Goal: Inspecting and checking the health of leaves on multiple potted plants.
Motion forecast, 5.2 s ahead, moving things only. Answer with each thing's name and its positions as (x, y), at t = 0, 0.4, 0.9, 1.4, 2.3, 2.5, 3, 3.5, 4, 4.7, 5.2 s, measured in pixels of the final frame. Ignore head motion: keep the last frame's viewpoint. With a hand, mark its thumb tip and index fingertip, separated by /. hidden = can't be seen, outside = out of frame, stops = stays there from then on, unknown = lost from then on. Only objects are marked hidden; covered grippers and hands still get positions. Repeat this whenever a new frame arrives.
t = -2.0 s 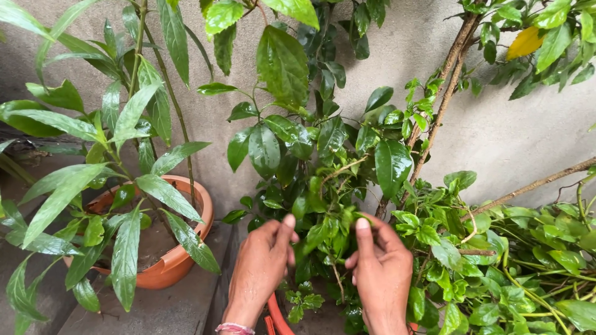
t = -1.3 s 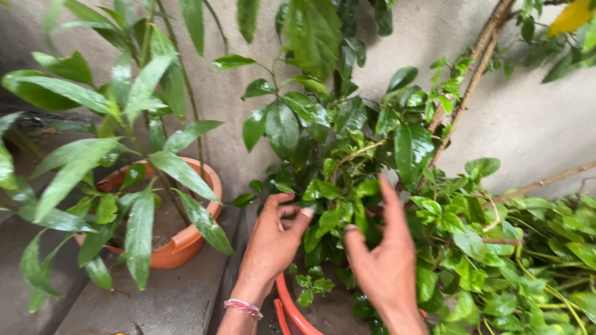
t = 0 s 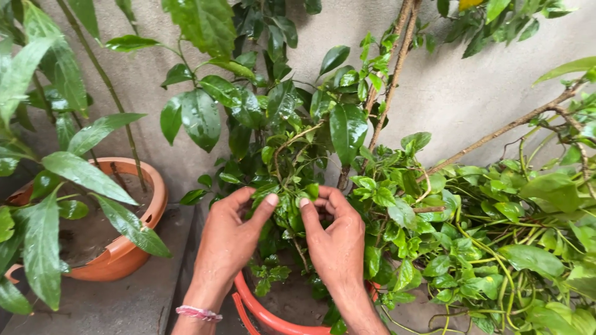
glossy green leafy sprig: (287, 197) (289, 198) (289, 196) (288, 194) (295, 187) (296, 186) (298, 181) (288, 183) (288, 185) (291, 187) (285, 185)
left hand: (275, 200)/(267, 205) (272, 201)/(267, 204) (269, 196)/(260, 210) (260, 201)/(256, 201) (287, 198)/(285, 167) (280, 202)/(288, 172) (294, 199)/(284, 191) (276, 192)/(271, 183) (282, 204)/(276, 199) (281, 205)/(277, 196) (237, 172)/(238, 164)
right hand: (305, 201)/(311, 192) (309, 199)/(311, 192) (318, 196)/(315, 194) (315, 195)/(311, 192) (306, 197)/(298, 196) (308, 196)/(296, 193) (303, 200)/(302, 191) (294, 198)/(297, 183) (295, 200)/(298, 188) (299, 199)/(299, 195) (273, 285)/(275, 279)

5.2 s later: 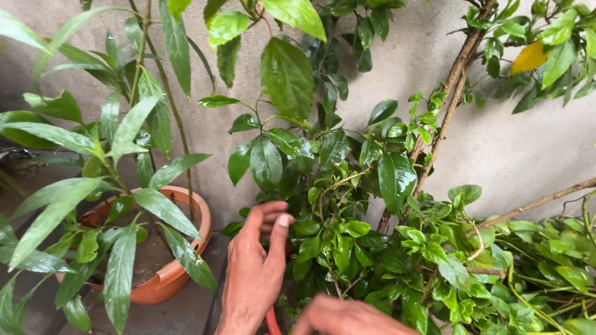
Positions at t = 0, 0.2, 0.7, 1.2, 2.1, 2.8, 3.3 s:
glossy green leafy sprig: (333, 238) (333, 238) (324, 226) stops
left hand: (289, 221)/(290, 213) (291, 226)/(286, 204) (302, 233)/(300, 215) (302, 232)/(306, 208) (288, 222)/(288, 218) (286, 224)/(285, 221) (286, 224)/(285, 222)
right hand: outside/(316, 334) (326, 325)/(314, 303) (344, 277)/(320, 233) (348, 276)/(333, 227) (313, 285)/(302, 239) (289, 280)/(300, 231) (291, 266)/(319, 228)

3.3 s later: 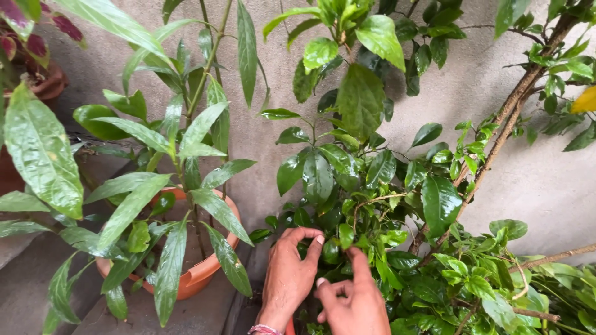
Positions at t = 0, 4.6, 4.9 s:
left hand: (319, 240)/(317, 237) (276, 239)/(267, 240) (307, 217)/(298, 222)
right hand: (319, 283)/(348, 246) (366, 329)/(366, 313) (365, 280)/(390, 254)

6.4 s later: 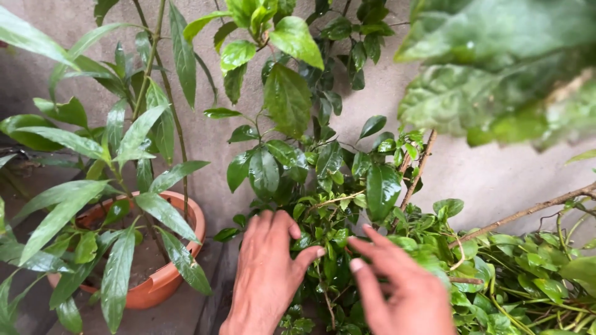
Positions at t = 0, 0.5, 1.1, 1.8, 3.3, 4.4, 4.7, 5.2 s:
glossy green leafy sprig: (321, 237) (315, 243) (319, 245) (316, 248) (315, 251) (329, 248) stops
left hand: (316, 249)/(288, 226) (317, 294)/(317, 291) (265, 316)/(297, 304) (264, 323)/(288, 305) (289, 278)/(282, 259) (298, 297)/(292, 264) outside/(374, 322) unknown
right hand: (353, 268)/(350, 241) (331, 306)/(340, 283) (330, 301)/(346, 288) (327, 297)/(342, 288) (326, 305)/(342, 298) outside (477, 302)/(501, 291) unknown

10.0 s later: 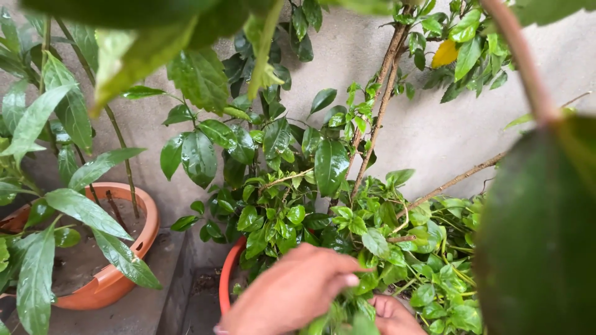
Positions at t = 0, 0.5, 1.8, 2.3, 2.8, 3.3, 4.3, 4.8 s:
small pale-green leafy shoot: (349, 302) (307, 255) (304, 231) (308, 224) (317, 221) (337, 223) (322, 236) (322, 236)
left hand: (351, 281)/(354, 274) (282, 284)/(279, 270) (327, 268)/(314, 277) (315, 268)/(318, 269) (316, 267)/(321, 258) (325, 274)/(331, 243) (330, 296)/(310, 292) (247, 303)/(231, 297)
right hand: (361, 326)/(352, 314) (352, 306)/(338, 287) (370, 313)/(363, 295) (360, 300)/(359, 299) (360, 300)/(355, 295) (362, 301)/(356, 298) (369, 307)/(366, 300) (362, 332)/(359, 323)

